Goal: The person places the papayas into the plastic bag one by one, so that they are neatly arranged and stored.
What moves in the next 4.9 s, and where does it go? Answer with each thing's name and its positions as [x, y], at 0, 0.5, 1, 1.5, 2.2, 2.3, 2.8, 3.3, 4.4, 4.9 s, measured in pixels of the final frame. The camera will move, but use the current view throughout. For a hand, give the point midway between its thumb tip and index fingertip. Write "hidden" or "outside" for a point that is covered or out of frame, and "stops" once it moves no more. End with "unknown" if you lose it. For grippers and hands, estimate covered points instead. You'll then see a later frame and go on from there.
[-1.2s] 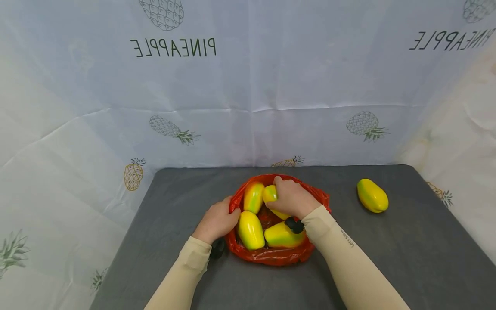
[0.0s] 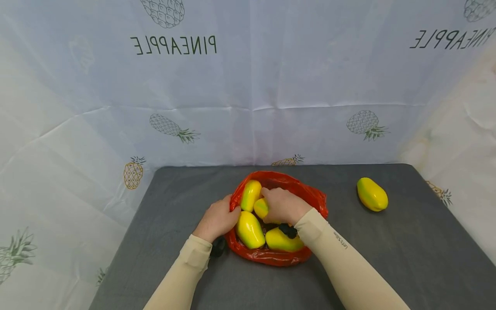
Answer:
yellow-green papaya: [265, 209] [267, 211] [276, 213] stops
right hand: [262, 213] [263, 215] [271, 200] [316, 178] [364, 181] [367, 181] [372, 185] [370, 186] stops

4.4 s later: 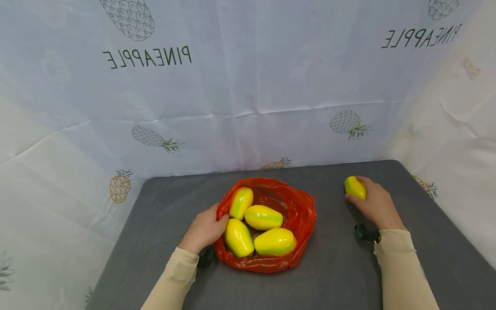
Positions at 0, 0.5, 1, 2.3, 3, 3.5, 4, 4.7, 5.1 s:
yellow-green papaya: [357, 189] [356, 190] [355, 189] [347, 187] [337, 182] [314, 180] [278, 191] [270, 197] [273, 198]
right hand: [355, 188] [355, 188] [354, 187] [345, 186] [334, 181] [309, 178] [273, 190] [267, 198] [270, 198]

